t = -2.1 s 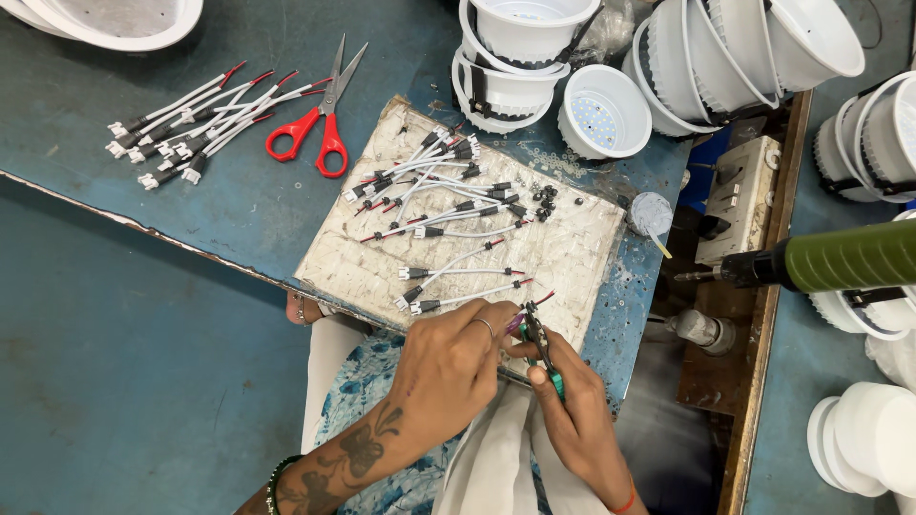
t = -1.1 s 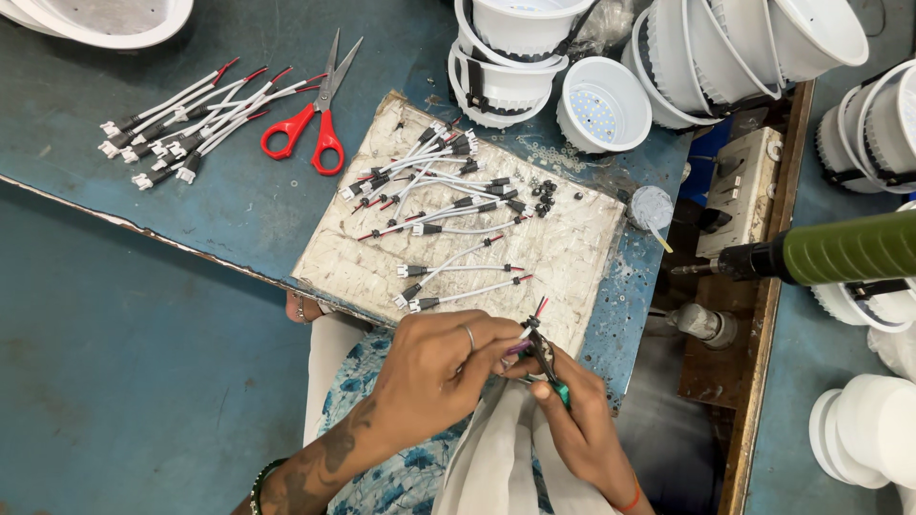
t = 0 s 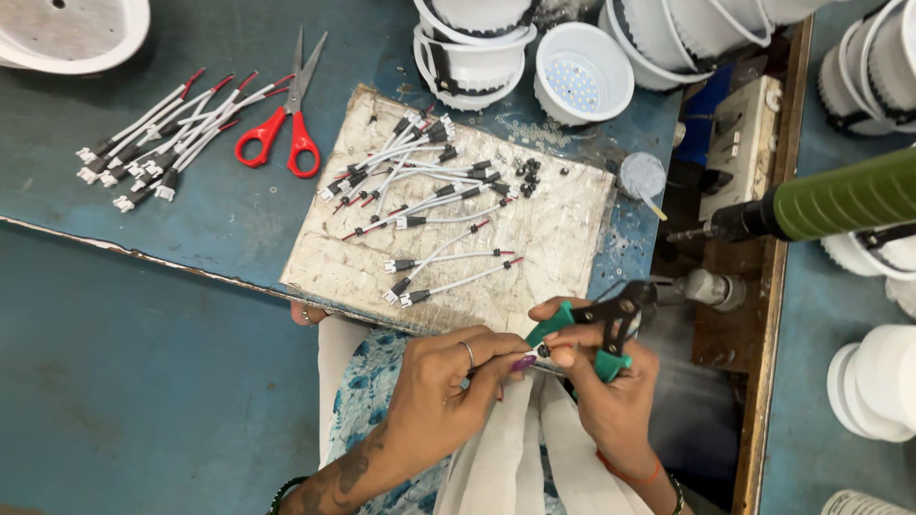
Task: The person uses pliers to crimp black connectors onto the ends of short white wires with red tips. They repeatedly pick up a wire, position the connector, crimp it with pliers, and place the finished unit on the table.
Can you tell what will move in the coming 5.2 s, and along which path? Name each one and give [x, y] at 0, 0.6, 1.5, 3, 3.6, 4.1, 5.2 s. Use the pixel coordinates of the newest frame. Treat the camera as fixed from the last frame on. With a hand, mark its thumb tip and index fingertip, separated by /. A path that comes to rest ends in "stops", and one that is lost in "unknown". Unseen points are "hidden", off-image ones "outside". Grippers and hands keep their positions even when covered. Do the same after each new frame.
green-handled pliers: [601, 326] [579, 318] [601, 314] [535, 332] [535, 344] [534, 346] [534, 352]
white wire with red tip: [534, 353] [538, 378] hidden hidden hidden hidden hidden
white wire with red tip: [452, 219] [452, 219] hidden [481, 311] [467, 322] [485, 311] [464, 366]
left hand: [505, 360]/[524, 347] [493, 376]/[531, 368] [459, 239]/[473, 222] [491, 309]/[498, 296] [488, 316]/[492, 303] [481, 315]/[487, 303] [487, 329]/[504, 344]
right hand: [557, 348]/[551, 339] [562, 351]/[542, 363] [581, 325]/[565, 319] [524, 349]/[523, 312] [520, 355]/[512, 351] [520, 356]/[509, 344] [520, 365]/[514, 349]

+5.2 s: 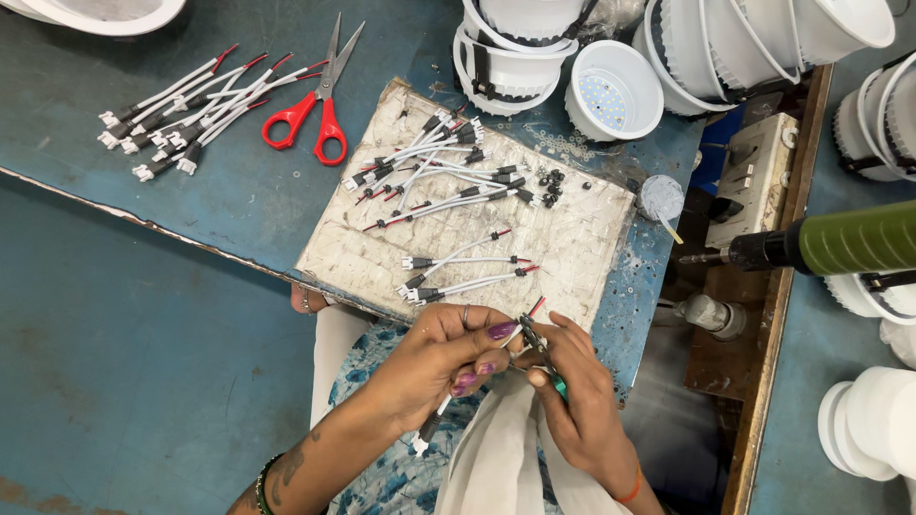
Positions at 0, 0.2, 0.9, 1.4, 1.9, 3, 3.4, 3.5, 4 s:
green-handled pliers: [542, 358] [541, 358] [565, 365] [586, 358] [585, 356] [573, 331] [506, 362] [499, 361] [525, 368]
white wire with red tip: [479, 365] [475, 367] [486, 277] [485, 287] stops
white wire with red tip: hidden hidden hidden hidden [431, 155] [407, 173] [443, 323] [447, 329] [471, 359]
left hand: [500, 330]/[515, 347] [499, 328]/[512, 349] [498, 273]/[502, 270] [462, 194]/[459, 181] [431, 148]/[426, 137] [393, 200]/[391, 187] [429, 331]/[445, 310] [438, 341]/[453, 326] [468, 359]/[477, 343]
right hand: [529, 369]/[522, 353] [528, 370]/[524, 357] [552, 381]/[533, 341] [577, 372]/[546, 348] [576, 372]/[547, 342] [558, 346]/[534, 326] [496, 372]/[487, 336] [488, 380]/[476, 347] [516, 388]/[508, 354]

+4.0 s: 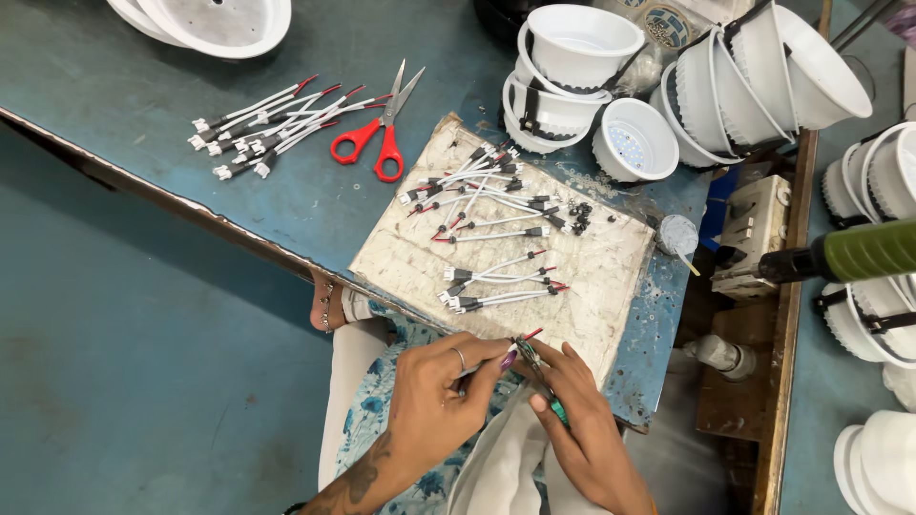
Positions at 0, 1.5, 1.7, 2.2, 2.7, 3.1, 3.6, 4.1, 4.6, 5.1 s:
green-handled pliers: [541, 378] [584, 379] [587, 380] [603, 366] [611, 369] [612, 367] [588, 359] [577, 355] [572, 365] [573, 365]
white wire with red tip: [501, 358] [527, 384] [528, 384] [491, 284] hidden hidden hidden hidden hidden hidden
white wire with red tip: [494, 236] [494, 236] [494, 236] [494, 236] [512, 233] [526, 240] [534, 291] [544, 334] [530, 342] [539, 334]
left hand: [498, 357]/[507, 344] [550, 349]/[558, 371] [555, 345]/[567, 370] [513, 294]/[522, 281] [481, 244]/[491, 225] [514, 236]/[533, 221] [529, 301]/[534, 281] [529, 352]/[548, 313] [537, 352]/[528, 339] [536, 355]/[534, 331]
right hand: [533, 396]/[525, 366] [567, 387]/[564, 360] [570, 386]/[566, 358] [597, 380]/[573, 369] [606, 380]/[581, 372] [604, 377]/[578, 371] [579, 383]/[565, 342] [565, 371]/[558, 341] stops

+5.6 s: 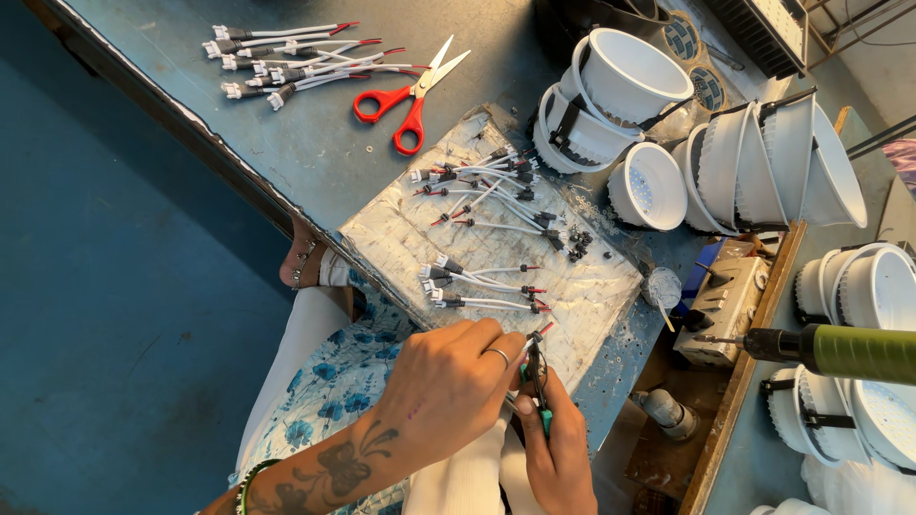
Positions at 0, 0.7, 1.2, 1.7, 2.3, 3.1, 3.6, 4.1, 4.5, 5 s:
green-handled pliers: [537, 386] [535, 388] [535, 392] [527, 403] [554, 397] [568, 401] [560, 399] [549, 399] [553, 396] [544, 386]
white wire with red tip: [524, 348] [526, 354] [515, 356] [512, 365] [492, 290] hidden hidden hidden hidden hidden
white wire with red tip: hidden hidden hidden hidden hidden hidden hidden [480, 177] [512, 165] [508, 308]
left hand: [515, 368]/[508, 353] [503, 374]/[517, 348] [512, 355]/[527, 365] [508, 371]/[504, 365] [504, 291]/[519, 281] [437, 167]/[456, 177] [442, 182]/[427, 180] [441, 178]/[438, 171] [529, 144]/[538, 146] [512, 311]/[516, 306]
right hand: [522, 391]/[519, 371] [522, 397]/[520, 373] [521, 401]/[521, 368] [521, 419]/[508, 392] [554, 418]/[522, 398] [573, 420]/[535, 397] [562, 420]/[529, 388] [551, 420]/[524, 379] [552, 416]/[526, 376] [536, 400]/[525, 360]

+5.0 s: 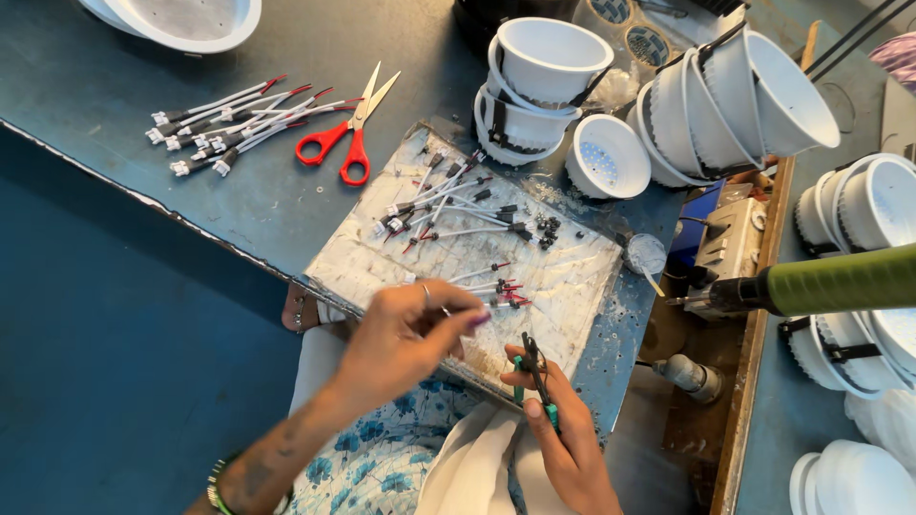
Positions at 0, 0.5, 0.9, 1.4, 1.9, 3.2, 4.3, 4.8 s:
green-handled pliers: [537, 378] [524, 383] [523, 380] [521, 383] [526, 385] [525, 390] [555, 392] [565, 396]
white wire with red tip: [475, 312] [464, 360] [463, 354] [468, 350] [489, 350] [487, 360] [469, 285] hidden
left hand: [479, 314]/[484, 307] [482, 356]/[488, 344] [482, 353]/[483, 341] [483, 364]/[481, 347] [487, 375]/[484, 346] [485, 361]/[495, 364] [484, 293]/[487, 286] [406, 182]/[427, 175]
right hand: [529, 394]/[517, 355] [510, 396]/[500, 364] [509, 393]/[503, 360] [507, 393]/[499, 379] [512, 395]/[502, 376] [512, 403]/[501, 378] [547, 409]/[533, 365] [561, 412]/[541, 371]

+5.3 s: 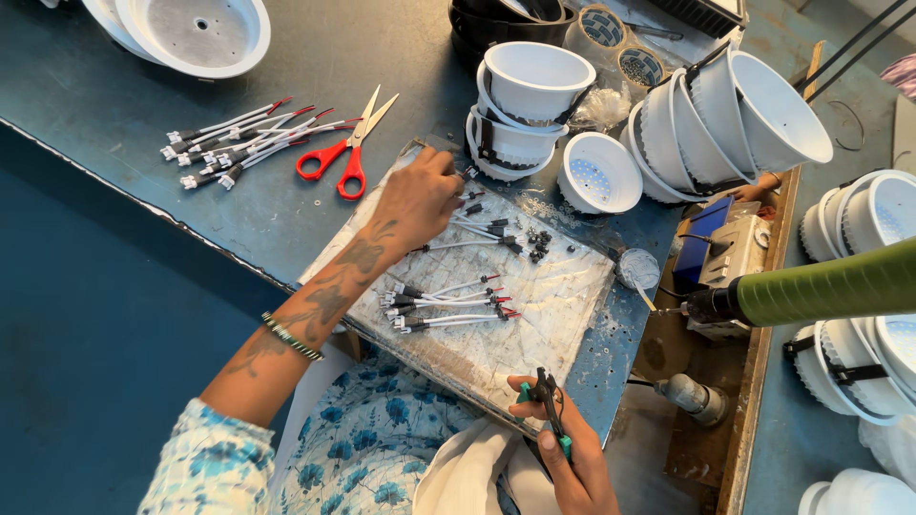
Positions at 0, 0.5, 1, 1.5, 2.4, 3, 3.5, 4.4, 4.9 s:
green-handled pliers: [548, 408] [543, 392] [522, 396] [518, 397] [518, 400] [508, 401] stops
white wire with red tip: hidden [476, 227] [492, 351] [472, 356] [465, 361] [476, 359] [476, 365] [445, 395] [465, 381]
left hand: [455, 205]/[451, 197] [481, 229]/[477, 222] [484, 360]/[493, 343] [475, 380]/[473, 358] [466, 391]/[470, 355] [467, 393]/[467, 351] [465, 395]/[467, 359] [464, 361]/[476, 390] [472, 374]/[482, 393]
right hand: [544, 423]/[528, 384] [534, 412]/[528, 366] [511, 407]/[511, 363] [505, 409]/[498, 377] [502, 410]/[498, 403] [494, 411]/[487, 390] [497, 413]/[494, 408] [494, 415]/[494, 376] [494, 419]/[488, 385]

